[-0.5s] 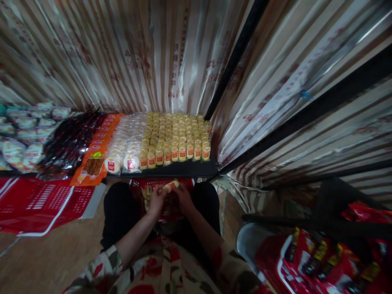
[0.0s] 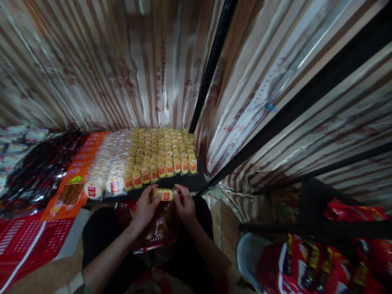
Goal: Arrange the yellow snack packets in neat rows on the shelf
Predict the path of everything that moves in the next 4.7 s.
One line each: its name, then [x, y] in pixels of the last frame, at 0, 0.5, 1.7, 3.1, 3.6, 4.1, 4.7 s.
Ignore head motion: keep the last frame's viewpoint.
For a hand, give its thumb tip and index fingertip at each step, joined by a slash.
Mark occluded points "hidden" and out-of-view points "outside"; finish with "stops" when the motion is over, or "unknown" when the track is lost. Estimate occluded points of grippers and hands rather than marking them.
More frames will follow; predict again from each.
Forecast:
yellow snack packet: [164, 194] [192, 142] [197, 144] [194, 143] stops
left hand: [160, 193]/[158, 186] [189, 140]/[191, 133] [204, 138]/[201, 136] unknown
right hand: [176, 191]/[174, 186] [192, 161]/[198, 154] [191, 162]/[195, 155] [149, 212]/[144, 212] unknown

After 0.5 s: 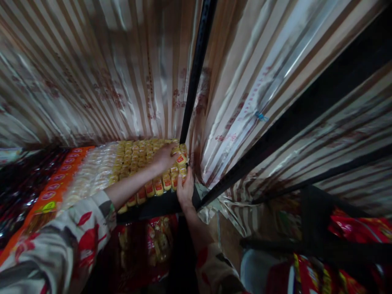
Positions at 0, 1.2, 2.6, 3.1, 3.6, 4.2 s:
yellow snack packet: [180, 156] [188, 155] [184, 154] stops
left hand: [177, 154]/[178, 146] [194, 150]/[192, 147] unknown
right hand: [181, 176]/[188, 168] [181, 177]/[186, 168] [138, 237]/[131, 237] unknown

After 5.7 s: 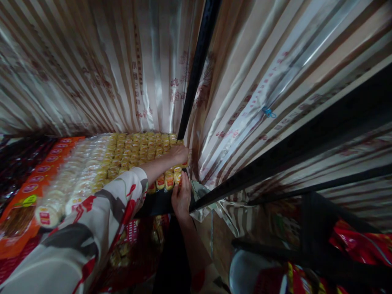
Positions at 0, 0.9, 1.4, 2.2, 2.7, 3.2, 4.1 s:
left hand: [186, 157]/[186, 156] [186, 157]/[187, 157] [187, 159]/[189, 161] [170, 165]/[174, 160] [131, 252]/[140, 254] [130, 260]/[137, 259] [129, 263]/[139, 260]
right hand: [179, 184]/[182, 172] [176, 185]/[180, 173] [177, 185]/[180, 174] [181, 183]/[186, 173] [183, 169]/[183, 162] [181, 169]/[179, 165] [180, 168]/[181, 162]

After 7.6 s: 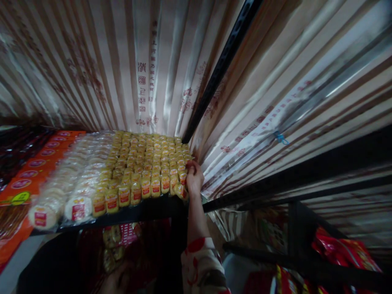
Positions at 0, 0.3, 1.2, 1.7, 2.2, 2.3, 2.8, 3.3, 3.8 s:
yellow snack packet: [180, 191] [179, 190] [174, 189] [187, 161] [190, 162] [189, 165] [190, 166] [189, 170] [189, 170]
left hand: [128, 271]/[135, 267] [124, 280]/[131, 275] [167, 211]/[162, 192] [186, 160]/[186, 152] [191, 163]/[194, 159] [191, 165]/[193, 161] [190, 165]/[191, 162] [183, 191]/[188, 191] [140, 238]/[151, 236]
right hand: [193, 168]/[192, 162] [191, 182]/[192, 175] [173, 197]/[180, 186] [186, 191]/[190, 181] [183, 192]/[186, 180] [183, 191]/[186, 181] [182, 192]/[186, 181] [182, 193]/[185, 182] [179, 191]/[183, 181]

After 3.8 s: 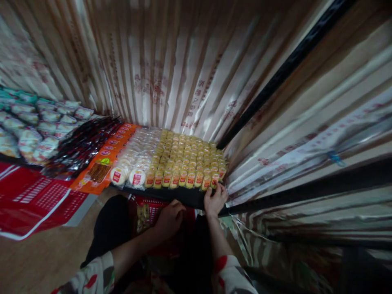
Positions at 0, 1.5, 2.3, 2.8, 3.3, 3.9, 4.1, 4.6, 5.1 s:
left hand: [178, 212]/[187, 214] [154, 191]/[154, 177] [156, 190]/[154, 177] [156, 187]/[155, 174] [156, 188]/[155, 175] [156, 188]/[156, 175] [157, 187]/[155, 174] [156, 193]/[160, 183] [158, 194]/[160, 183]
right hand: [211, 189]/[216, 182] [157, 157]/[157, 154] [159, 143]/[159, 147] [161, 137]/[161, 138] [161, 134]/[161, 137] [161, 131]/[162, 133] [168, 131]/[167, 130] [159, 188]/[155, 179] [156, 186]/[153, 176]

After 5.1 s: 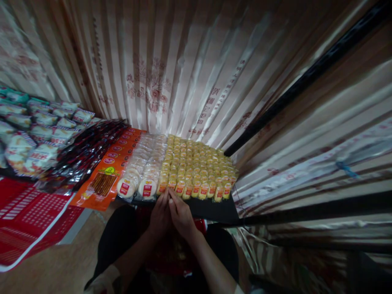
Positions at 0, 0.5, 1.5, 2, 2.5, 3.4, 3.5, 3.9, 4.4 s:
left hand: [172, 208]/[174, 196] [169, 205]/[171, 192] [177, 202]/[175, 187] [175, 200]/[170, 187] [179, 200]/[175, 187] stops
right hand: [170, 200]/[166, 189] [169, 201]/[166, 189] [175, 180]/[175, 168] [172, 171]/[173, 163] [178, 168]/[177, 161] [173, 160]/[174, 154] [172, 159]/[176, 151] [173, 153]/[177, 149] [171, 149]/[177, 144]

